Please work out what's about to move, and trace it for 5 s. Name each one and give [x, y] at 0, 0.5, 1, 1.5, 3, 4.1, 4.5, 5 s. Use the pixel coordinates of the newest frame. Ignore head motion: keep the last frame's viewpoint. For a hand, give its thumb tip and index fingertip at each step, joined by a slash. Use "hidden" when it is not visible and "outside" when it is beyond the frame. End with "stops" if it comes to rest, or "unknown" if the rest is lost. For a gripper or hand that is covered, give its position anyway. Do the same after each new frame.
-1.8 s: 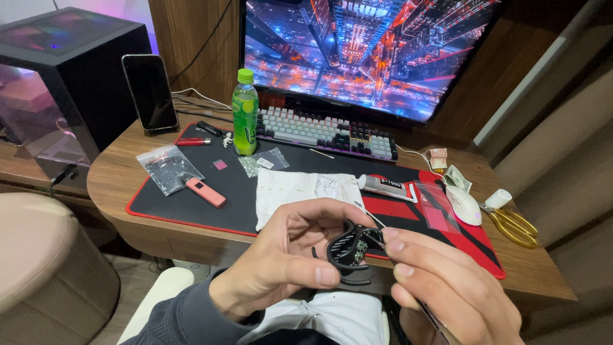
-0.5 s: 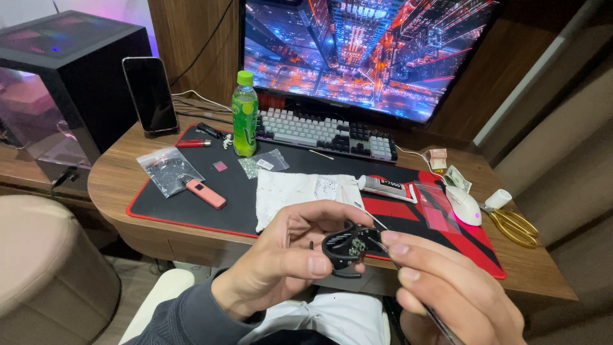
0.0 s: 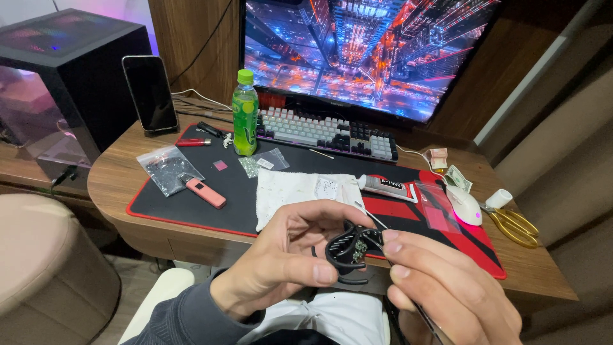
black hair claw clip with rhinestones: [349, 250] [348, 250] [347, 250] [347, 246] [346, 241] [314, 186] [317, 190] [322, 205]
thin metal tweezers: [410, 295] [410, 296] [409, 296] [408, 294] [419, 288] [364, 198] [358, 202] hidden
left hand: [336, 277]/[367, 225] [334, 277]/[366, 226] [333, 277]/[365, 225] [332, 271]/[363, 222] [329, 261]/[366, 217] [297, 169]/[328, 177] [297, 179]/[328, 174] [299, 198]/[339, 191]
right hand: [394, 289]/[397, 269] [393, 288]/[396, 268] [390, 286]/[395, 268] [391, 284]/[392, 262] [400, 269]/[400, 261] [361, 197]/[361, 194] [360, 209]/[360, 209] [360, 221]/[360, 222]

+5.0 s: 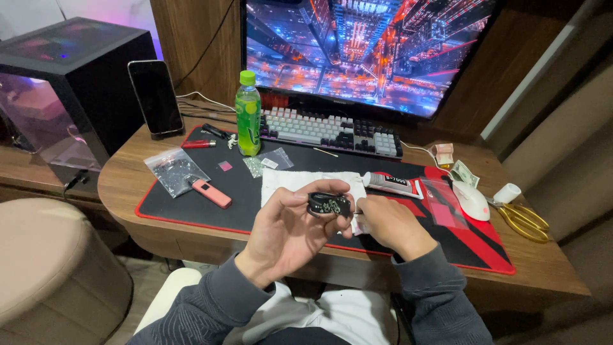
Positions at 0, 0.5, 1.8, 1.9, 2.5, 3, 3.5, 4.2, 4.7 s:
black hair claw clip with rhinestones: [329, 204] [339, 210] [214, 141] [207, 135] [224, 144] [251, 155] [225, 141] [150, 109] [130, 107]
left hand: [305, 197]/[345, 190] [316, 203]/[352, 195] [178, 150]/[229, 117] [172, 142]/[227, 109] [193, 150]/[239, 119] [222, 160]/[264, 135] [197, 148]/[240, 121] [109, 115]/[166, 82] [87, 114]/[148, 85]
right hand: [367, 219]/[367, 221] [347, 220]/[347, 214] [389, 207]/[393, 213] [378, 205]/[385, 211] [348, 208]/[354, 209] [387, 188]/[383, 170] [375, 198]/[373, 197] [340, 159]/[340, 160] [334, 159]/[333, 164]

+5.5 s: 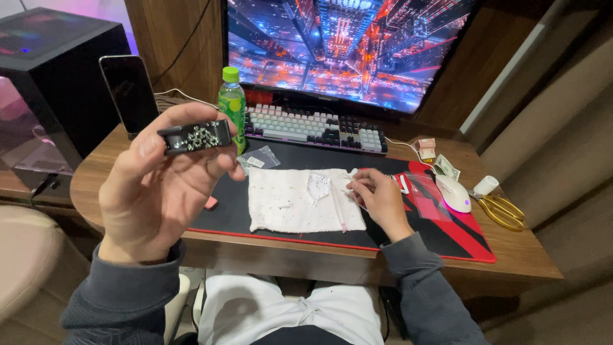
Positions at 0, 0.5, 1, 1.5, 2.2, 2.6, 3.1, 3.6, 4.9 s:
black hair claw clip with rhinestones: [196, 137] [207, 137] [218, 140] [216, 140] [218, 141] [217, 141] [261, 157] [308, 189] [339, 235]
cotton swab: [356, 182] hidden hidden hidden hidden hidden [344, 160] [349, 212] [364, 259]
left hand: [160, 145]/[213, 117] [174, 143]/[221, 118] [187, 144]/[232, 121] [185, 144]/[229, 120] [187, 146]/[232, 122] [186, 144]/[232, 123] [237, 162]/[273, 138] [282, 181]/[324, 175] [331, 274]/[345, 205]
right hand: [354, 183]/[354, 180] [353, 183]/[352, 180] [349, 183]/[351, 183] [351, 182]/[354, 187] [350, 181]/[352, 186] [352, 178]/[353, 179] [351, 159]/[354, 160] [377, 201]/[390, 200] [374, 234]/[386, 235]

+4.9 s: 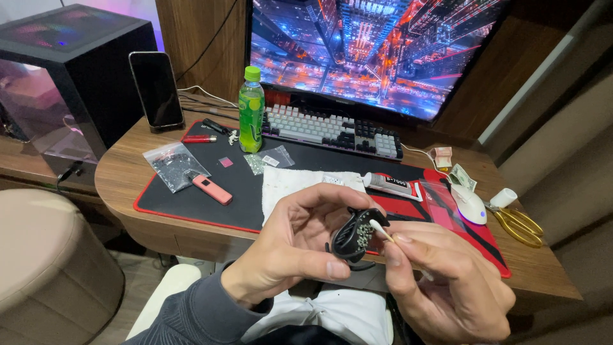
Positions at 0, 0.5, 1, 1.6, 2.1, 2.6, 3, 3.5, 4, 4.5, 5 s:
black hair claw clip with rhinestones: [354, 235] [355, 234] [356, 233] [356, 233] [356, 232] [358, 229] [360, 229] [295, 160] [313, 177] [347, 211] [347, 212]
cotton swab: [397, 246] [396, 244] [395, 243] [398, 245] [394, 239] [400, 242] [411, 244] [394, 186] [376, 185] [388, 224] [387, 225]
left hand: [346, 272]/[361, 206] [347, 273]/[363, 205] [347, 271]/[363, 203] [346, 272]/[362, 204] [346, 268]/[362, 202] [347, 264]/[364, 202] [345, 258]/[360, 200] [283, 158]/[297, 146] [300, 179]/[316, 166] [338, 234]/[344, 186] [339, 238]/[345, 186]
right hand: [389, 237]/[401, 239] [390, 235]/[399, 237] [386, 233]/[398, 233] [384, 234]/[398, 241] [388, 232]/[396, 232] [388, 235]/[403, 238] [401, 235]/[412, 242] [385, 180]/[383, 176] [366, 183]/[365, 180] [377, 215]/[386, 214] [374, 216]/[382, 214]

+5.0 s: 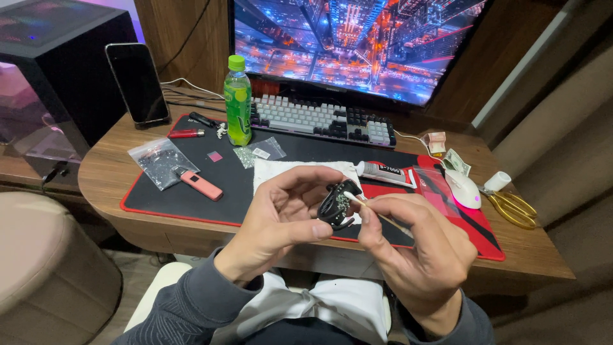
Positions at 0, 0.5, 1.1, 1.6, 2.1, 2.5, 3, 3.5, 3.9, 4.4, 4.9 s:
black hair claw clip with rhinestones: [337, 204] [338, 204] [336, 198] [317, 175] [278, 171] [275, 181] [275, 180] [273, 180] [284, 163] [308, 175] [325, 205]
cotton swab: [379, 216] [381, 214] [392, 224] hidden [375, 183] [378, 186] [374, 184] stops
B-7000 glue tube: [387, 173] [387, 173] [387, 173] [387, 173] [387, 173] [387, 173] [387, 173] [387, 173] [387, 173] [397, 155] [509, 215]
left hand: [330, 232]/[335, 178] [332, 231]/[335, 179] [323, 217]/[339, 175] [303, 179]/[319, 161] [286, 176]/[278, 160] [280, 182]/[269, 168] [280, 182]/[268, 167] [278, 183]/[268, 169] [284, 166]/[280, 147] [290, 182]/[308, 151] [306, 225]/[327, 177]
right hand: [365, 208]/[373, 205] [364, 207]/[373, 206] [385, 205]/[397, 210] [395, 154]/[395, 156] [365, 184]/[364, 186] [368, 188]/[368, 188] [370, 187]/[369, 186] [372, 188]/[371, 185] [377, 174]/[374, 156] [388, 156]/[395, 135] [540, 123]/[459, 125]

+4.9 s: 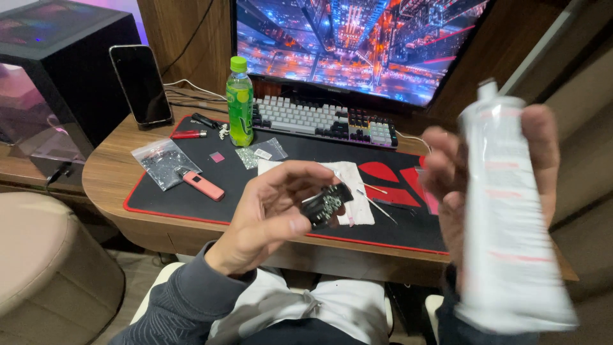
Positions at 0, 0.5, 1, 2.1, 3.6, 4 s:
black hair claw clip with rhinestones: [326, 204] [348, 225] [346, 216] [350, 219] [348, 218] [345, 208]
B-7000 glue tube: [506, 211] [503, 243] [507, 246] [484, 259] [485, 259] [543, 248]
left hand: [306, 224]/[328, 177] [341, 264]/[351, 196] [340, 250]/[343, 188] [346, 253]/[343, 187] [345, 252]/[343, 187] [341, 237]/[341, 184]
right hand: [542, 122]/[460, 125] [476, 258]/[449, 191] [452, 244]/[441, 193] [406, 240]/[408, 198] [405, 231]/[408, 193] [524, 228]/[508, 179]

